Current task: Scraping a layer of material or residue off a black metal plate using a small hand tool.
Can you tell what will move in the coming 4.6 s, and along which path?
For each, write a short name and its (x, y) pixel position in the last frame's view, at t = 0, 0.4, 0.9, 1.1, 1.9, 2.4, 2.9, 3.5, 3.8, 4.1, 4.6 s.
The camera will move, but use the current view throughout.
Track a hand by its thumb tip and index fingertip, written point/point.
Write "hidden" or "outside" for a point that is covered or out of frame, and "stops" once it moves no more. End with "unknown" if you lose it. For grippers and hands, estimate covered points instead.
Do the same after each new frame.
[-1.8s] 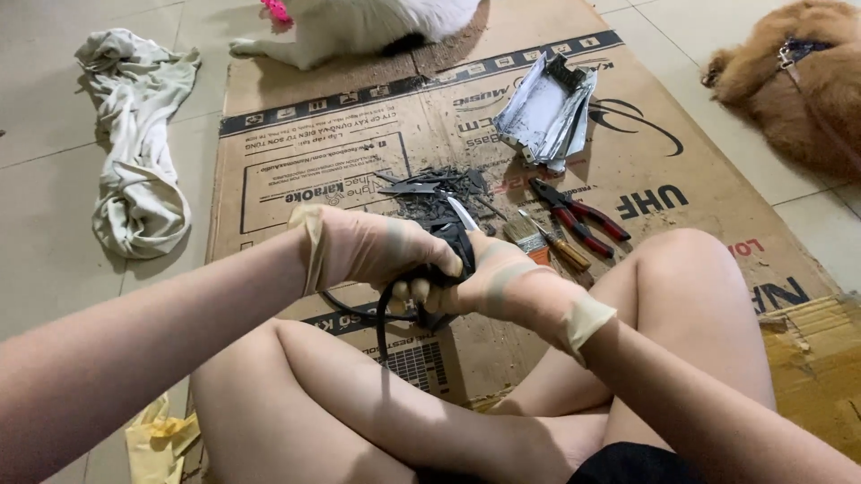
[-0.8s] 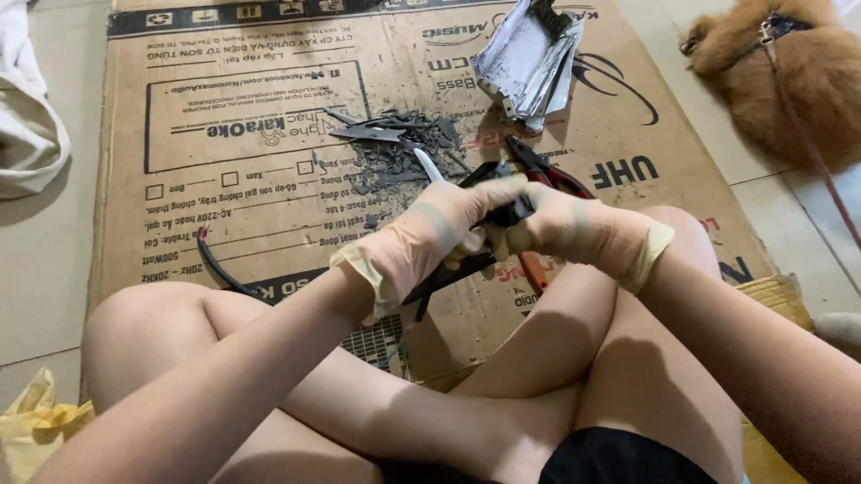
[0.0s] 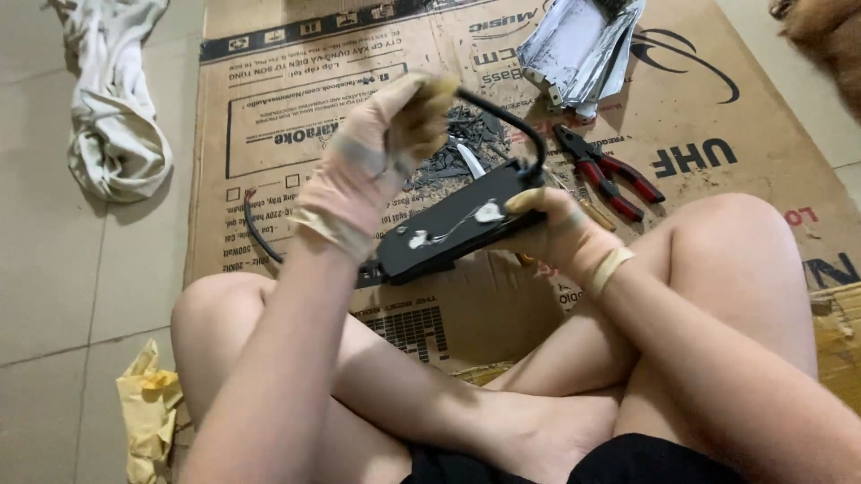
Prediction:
dark grey power supply block with cables: (451, 235) (450, 234) (452, 224) (460, 217) (448, 175) (445, 179) (442, 196) (413, 199) stops
black casing cover: (451, 223) (449, 226) (451, 228) (458, 225) (455, 220) (450, 212) (444, 148) (482, 202) (465, 202) (446, 199) (465, 190)
left hand: (419, 81)/(435, 86) (476, 122)/(468, 115) (453, 239)/(453, 204) (456, 226)/(458, 216) (445, 236)/(455, 227) (409, 212)/(436, 202) (425, 174)/(418, 154) (484, 219)/(465, 223) (507, 240)/(470, 244) (499, 228)/(468, 220) (482, 202)/(484, 205)
right hand: (519, 206)/(507, 198) (497, 211)/(496, 208) (498, 209)/(493, 208) (496, 220)/(494, 210) (495, 227)/(500, 218) (483, 213)/(493, 202) (522, 167)/(484, 184) (504, 259)/(510, 247) (499, 264)/(514, 240) (496, 270)/(514, 222) (511, 265)/(512, 272)

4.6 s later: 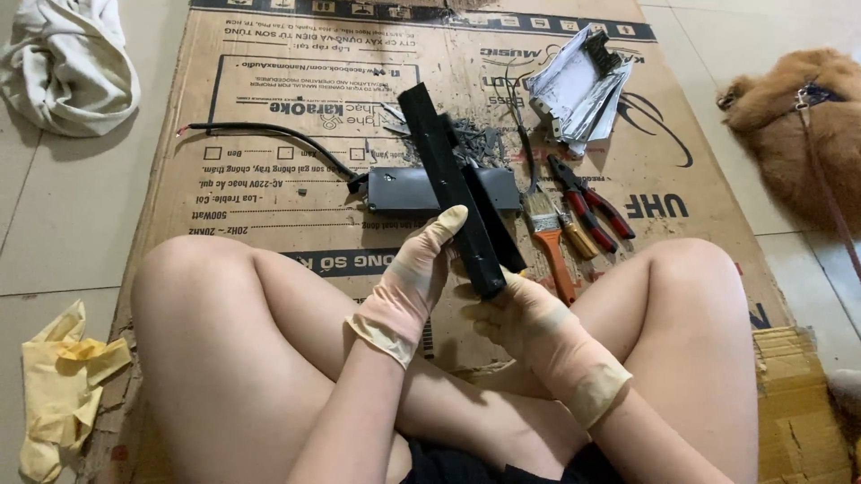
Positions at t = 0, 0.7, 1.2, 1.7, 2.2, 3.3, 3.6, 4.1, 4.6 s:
dark grey power supply block with cables: (428, 190) (428, 190) (428, 190) (428, 190) (428, 190) (483, 184) (488, 187) (496, 239) (464, 260)
black casing cover: (457, 192) (581, 95) (595, 136) (596, 83) (591, 68) (565, 99) stops
flat screwdriver with amber handle: (572, 231) (572, 231) (572, 231) (572, 231) (572, 231) (572, 231) (572, 231) (579, 210) (520, 269)
left hand: (466, 207)/(460, 212) (459, 228)/(466, 234) (465, 240)/(467, 245) (463, 245)/(463, 252) (460, 259)/(461, 266) (440, 225)/(428, 154) (434, 227)/(423, 164) (442, 274)/(426, 211) (439, 275)/(398, 231)
right hand: (488, 273)/(485, 281) (631, 114)/(619, 114) (638, 182)/(630, 183) (610, 120)/(597, 111) (604, 112)/(586, 113) (510, 226)/(516, 226) (509, 222)/(513, 225) (562, 234)/(571, 231) (507, 275)/(502, 287)

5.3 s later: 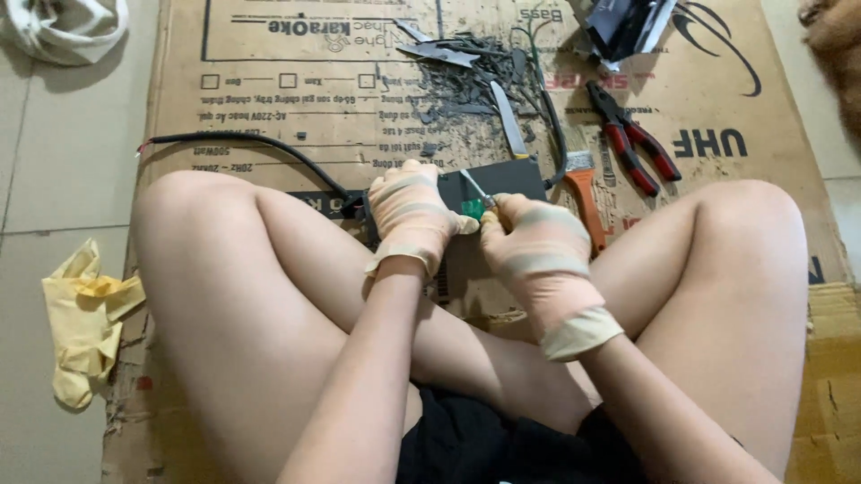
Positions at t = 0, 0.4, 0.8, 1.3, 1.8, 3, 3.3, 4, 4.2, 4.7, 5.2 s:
dark grey power supply block with cables: (455, 194) (454, 196) (454, 194) (446, 199) (447, 197) (448, 192) (447, 192) (436, 198) (442, 201) (449, 201) (449, 198)
flat screwdriver with amber handle: (490, 204) (490, 222) (497, 223) (523, 219) (529, 219) (531, 229) (532, 232) (533, 244) (535, 255) (522, 253) (516, 246)
left hand: (464, 220)/(429, 177) (463, 220)/(431, 179) (458, 221)/(433, 179) (456, 229)/(425, 185) (456, 226)/(428, 184) (458, 224)/(428, 177) (458, 221)/(425, 166) (442, 221)/(396, 165) (441, 219)/(396, 166) (447, 220)/(400, 172) (445, 222)/(403, 176)
right hand: (485, 223)/(495, 202) (493, 242)/(503, 224) (498, 244)/(508, 227) (503, 237)/(505, 227) (498, 235)/(502, 227) (497, 246)/(502, 233) (494, 246)/(497, 233) (495, 261)/(490, 242) (505, 271)/(494, 245) (520, 270)/(507, 249) (517, 263)/(508, 252)

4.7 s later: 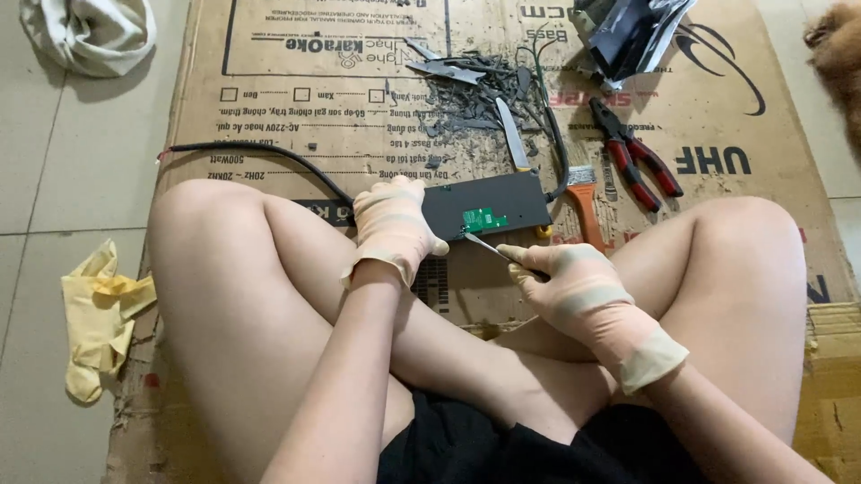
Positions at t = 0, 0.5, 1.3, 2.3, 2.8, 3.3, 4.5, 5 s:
dark grey power supply block with cables: (451, 210) (451, 207) (448, 207) (454, 206) (450, 203) (444, 192) (452, 212) (450, 211)
flat screwdriver with amber handle: (511, 259) (511, 254) (501, 255) (503, 252) (499, 258) (485, 251) (505, 235) (547, 232)
left hand: (448, 228)/(405, 181) (446, 230)/(407, 185) (442, 235)/(409, 188) (438, 243)/(411, 197) (435, 243)/(411, 196) (433, 245)/(413, 196) (447, 229)/(418, 203) (428, 174)/(404, 155)
right hand: (517, 279)/(505, 258) (514, 272)/(506, 261) (508, 271)/(494, 246) (509, 278)/(497, 253) (505, 273)/(495, 262) (490, 271)/(478, 245) (508, 250)/(505, 234) (542, 247)/(537, 244)

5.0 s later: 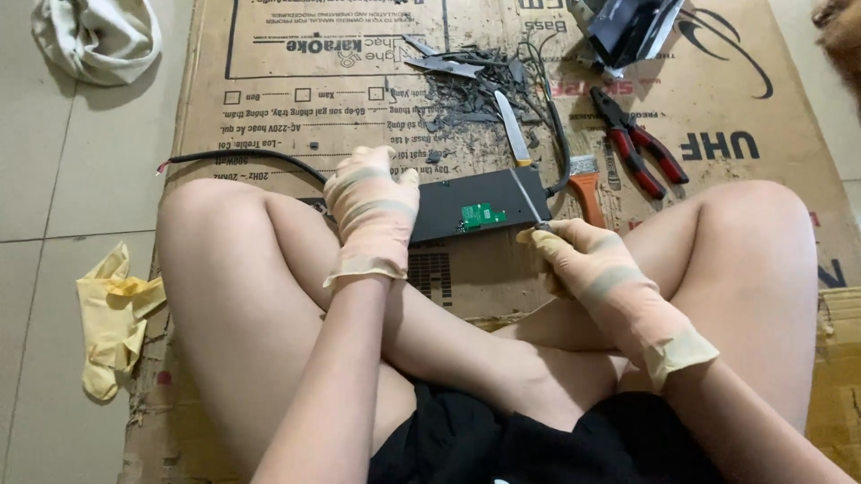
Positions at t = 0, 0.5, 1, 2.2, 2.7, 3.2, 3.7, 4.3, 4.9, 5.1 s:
dark grey power supply block with cables: (444, 208) (455, 206) (457, 205) (452, 212) (449, 211) (454, 206) (434, 206) (442, 207) (427, 191) (437, 204)
flat screwdriver with amber handle: (541, 225) (521, 256) (510, 246) (546, 162) (575, 158) (583, 149) (533, 165) (586, 158) (644, 143) (619, 145)
left hand: (419, 173)/(395, 156) (481, 237)/(447, 169) (485, 241)/(453, 187) (484, 241)/(472, 175) (483, 240)/(472, 175) (361, 158)/(353, 161) (369, 208)/(345, 197) (470, 239)/(456, 167) (429, 207)/(481, 178) (435, 218)/(478, 192)
right hand: (536, 239)/(532, 236) (522, 269)/(520, 251) (501, 249)/(508, 240) (520, 179)/(530, 173) (539, 162)/(551, 158) (544, 159)/(556, 135) (505, 176)/(514, 163) (561, 157)/(561, 150) (622, 137)/(614, 127) (596, 145)/(586, 139)

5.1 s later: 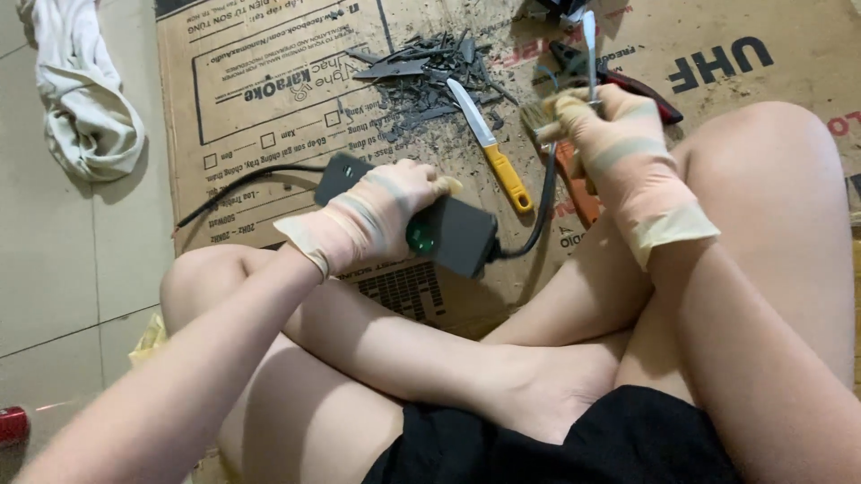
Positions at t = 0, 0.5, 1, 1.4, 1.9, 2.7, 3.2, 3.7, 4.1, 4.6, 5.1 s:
dark grey power supply block with cables: (408, 215) (419, 179) (398, 214) (400, 227) (403, 187) (403, 221) (399, 209) (393, 173) stops
flat screwdriver with amber handle: (593, 98) (514, 180) (619, 107) (560, 135) (510, 203) (522, 221) (502, 223) (501, 195) (522, 176) (509, 170) (495, 171)
left hand: (409, 230)/(448, 191) (419, 231)/(417, 140) (415, 252)/(430, 175) (404, 249)/(432, 199) (425, 239)/(396, 145) (414, 255)/(417, 172) (428, 236)/(419, 173) (439, 182)/(414, 151) (435, 186)/(412, 154) (426, 183)/(407, 149) (425, 184)/(403, 155)
right hand: (564, 106)/(553, 101) (486, 176)/(485, 217) (573, 107)/(588, 118) (533, 117)/(525, 142) (472, 208)/(478, 220) (485, 217)/(491, 221) (500, 225)/(501, 223) (498, 199)/(497, 201) (524, 189)/(519, 172) (521, 192)/(506, 185) (494, 181)/(489, 181)

